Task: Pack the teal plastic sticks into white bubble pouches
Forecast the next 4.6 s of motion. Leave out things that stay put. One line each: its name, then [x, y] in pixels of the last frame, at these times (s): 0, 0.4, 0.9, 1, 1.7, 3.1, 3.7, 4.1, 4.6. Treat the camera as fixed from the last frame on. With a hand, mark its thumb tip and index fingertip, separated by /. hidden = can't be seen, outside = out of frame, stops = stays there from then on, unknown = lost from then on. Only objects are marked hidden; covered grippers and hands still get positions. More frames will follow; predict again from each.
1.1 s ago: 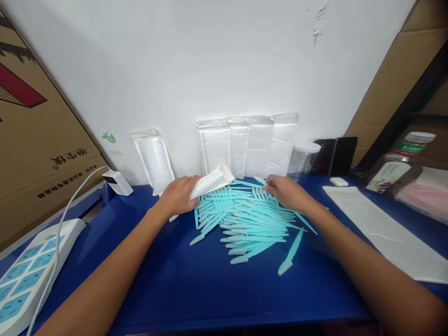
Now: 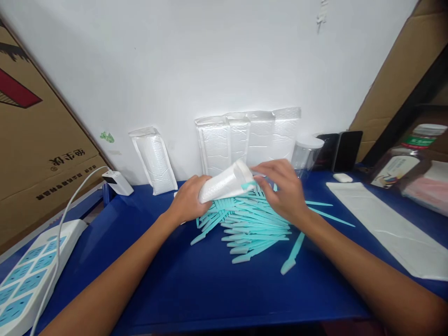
white bubble pouch: [214, 189] [174, 172] [201, 188] [202, 190] [205, 195] [188, 168] [209, 190] [207, 191] [207, 193]
bunch of teal plastic sticks: hidden hidden hidden hidden hidden hidden [263, 195] [259, 195] [257, 183]
left hand: [208, 200]/[213, 182] [183, 176]/[177, 169] [198, 197]/[203, 182] [199, 199]/[206, 184] [201, 203]/[209, 185] [192, 180]/[186, 169] [202, 199]/[212, 186] stops
right hand: [258, 179]/[250, 172] [263, 180]/[263, 184] [263, 202]/[268, 204] [262, 203]/[269, 204] [256, 191]/[260, 195] [259, 200]/[271, 204] [263, 200]/[271, 205] [260, 201]/[269, 208] [259, 187]/[264, 192]

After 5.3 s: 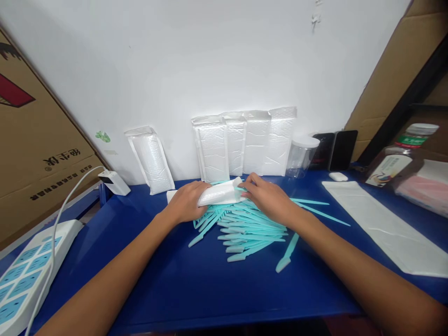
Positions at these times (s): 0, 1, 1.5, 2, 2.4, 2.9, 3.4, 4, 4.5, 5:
white bubble pouch: [208, 195] [181, 170] [189, 172] [166, 160] [179, 172] [183, 196] [192, 205] [199, 204] [206, 205] [141, 172]
bunch of teal plastic sticks: [243, 190] [170, 137] hidden hidden hidden hidden hidden hidden hidden hidden
bunch of teal plastic sticks: hidden hidden hidden hidden hidden [266, 195] [264, 195] [236, 198] hidden hidden
left hand: [203, 204]/[213, 190] [191, 178]/[186, 171] [201, 180]/[186, 174] [191, 173]/[161, 166] [194, 171]/[177, 170] [193, 186]/[188, 189] [197, 219]/[200, 193] [206, 220]/[209, 197] [222, 220]/[220, 203] [155, 159]/[144, 157]
right hand: [244, 194]/[240, 189] [258, 171]/[259, 174] [256, 174]/[256, 178] [254, 176]/[256, 180] [263, 177]/[265, 181] [263, 197]/[274, 203] [259, 191]/[266, 196] [240, 198]/[244, 207] [234, 203]/[223, 198] [259, 171]/[254, 172]

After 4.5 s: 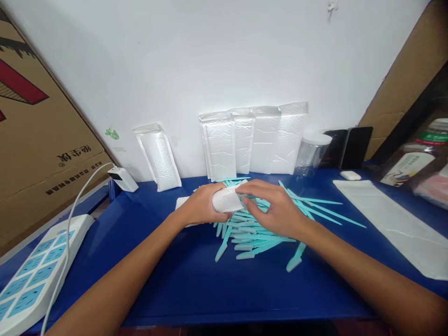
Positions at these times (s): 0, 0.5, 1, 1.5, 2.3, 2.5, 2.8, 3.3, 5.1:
white bubble pouch: [217, 201] [157, 167] [186, 164] [183, 153] stops
white bubble pouch: [221, 149] [221, 149] [221, 149] [221, 149] [223, 138] [216, 120] [204, 187] [204, 215] [208, 197]
left hand: [230, 217]/[228, 200] [164, 155]/[153, 154] [195, 172]/[175, 168] [180, 153]/[174, 155] [213, 145]/[211, 147] [197, 125]/[201, 129] [209, 195]/[200, 168] [215, 231]/[216, 197] [214, 206]/[216, 184]
right hand: [245, 200]/[233, 195] [269, 169]/[263, 169] [264, 173]/[261, 177] [261, 177]/[256, 180] [267, 171]/[262, 174] [269, 171]/[263, 174] [271, 172]/[267, 175] [265, 204]/[272, 200] [269, 202]/[284, 205]

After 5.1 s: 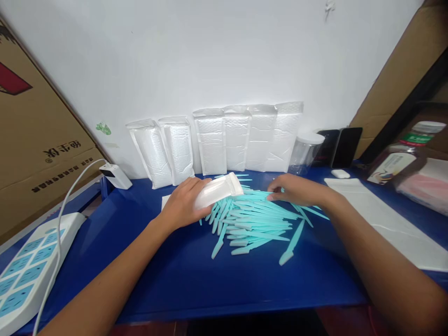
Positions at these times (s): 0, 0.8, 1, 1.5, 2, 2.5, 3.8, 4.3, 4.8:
white bubble pouch: [204, 195] [204, 199] [204, 199] [203, 197] [203, 196] [202, 194] [200, 191] [191, 178] [159, 170]
bunch of teal plastic sticks: [279, 194] [257, 190] [250, 189] [246, 189] [244, 188] [246, 188] [240, 183] [228, 168] hidden
left hand: [210, 205]/[212, 182] [210, 207]/[214, 185] [211, 208]/[215, 185] [209, 203]/[212, 183] [210, 203]/[213, 183] [208, 200]/[211, 182] [206, 198]/[208, 178] [195, 185]/[189, 168] [173, 169]/[153, 161]
right hand: [264, 200]/[278, 203] [257, 192]/[266, 200] [253, 188]/[259, 198] [252, 183]/[251, 191] [251, 187]/[244, 188] [255, 179]/[254, 178] [251, 178]/[255, 179] [265, 164]/[262, 167] [259, 178]/[260, 183]

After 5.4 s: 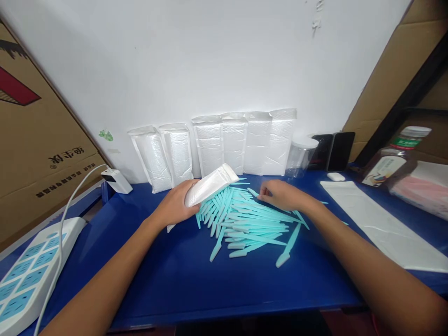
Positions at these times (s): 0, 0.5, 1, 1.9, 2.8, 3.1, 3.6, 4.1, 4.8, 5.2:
white bubble pouch: [200, 193] [202, 198] [202, 199] [202, 199] [205, 202] [206, 202] [208, 204] [207, 198] [189, 177] [201, 194]
bunch of teal plastic sticks: hidden hidden hidden [283, 187] [248, 192] [248, 192] [243, 194] [250, 188] hidden hidden
left hand: [198, 204]/[201, 182] [201, 210]/[206, 187] [201, 210]/[207, 188] [200, 210]/[206, 188] [202, 215]/[210, 190] [203, 216]/[212, 191] [206, 217]/[214, 193] [204, 208]/[208, 187] [195, 188]/[186, 175] [202, 204]/[203, 186]
right hand: [258, 199]/[263, 200] [256, 209]/[261, 207] [267, 214]/[277, 209] [269, 174]/[275, 180] [248, 193]/[245, 193] [247, 194]/[245, 193] [245, 200]/[234, 192] [263, 171]/[256, 162] [252, 201]/[256, 198] [258, 212]/[267, 210]

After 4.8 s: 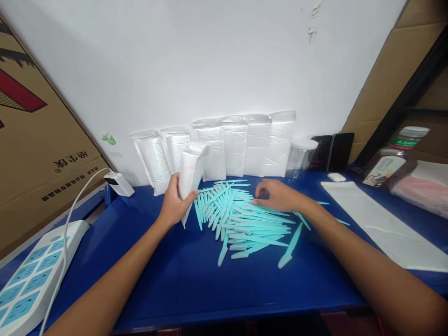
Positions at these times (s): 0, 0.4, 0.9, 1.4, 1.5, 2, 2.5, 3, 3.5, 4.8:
white bubble pouch: [190, 179] [203, 196] [202, 195] [206, 199] [206, 200] [212, 205] [207, 192] [175, 176] [202, 188] [203, 195]
bunch of teal plastic sticks: hidden hidden [273, 196] [262, 183] [253, 187] [254, 197] [247, 176] hidden hidden hidden
left hand: [197, 190]/[188, 177] [203, 205]/[204, 188] [201, 205]/[203, 187] [203, 210]/[207, 190] [204, 211]/[207, 190] [207, 217]/[216, 195] [206, 202]/[203, 185] [188, 183]/[174, 175] [200, 202]/[198, 183] [199, 207]/[202, 187]
right hand: [253, 202]/[258, 199] [259, 213]/[269, 211] [259, 193]/[267, 195] [258, 182]/[265, 192] [256, 187]/[262, 195] [247, 201]/[242, 196] [268, 166]/[261, 164] [260, 222]/[263, 211] [261, 221]/[268, 216] [262, 207]/[271, 206]

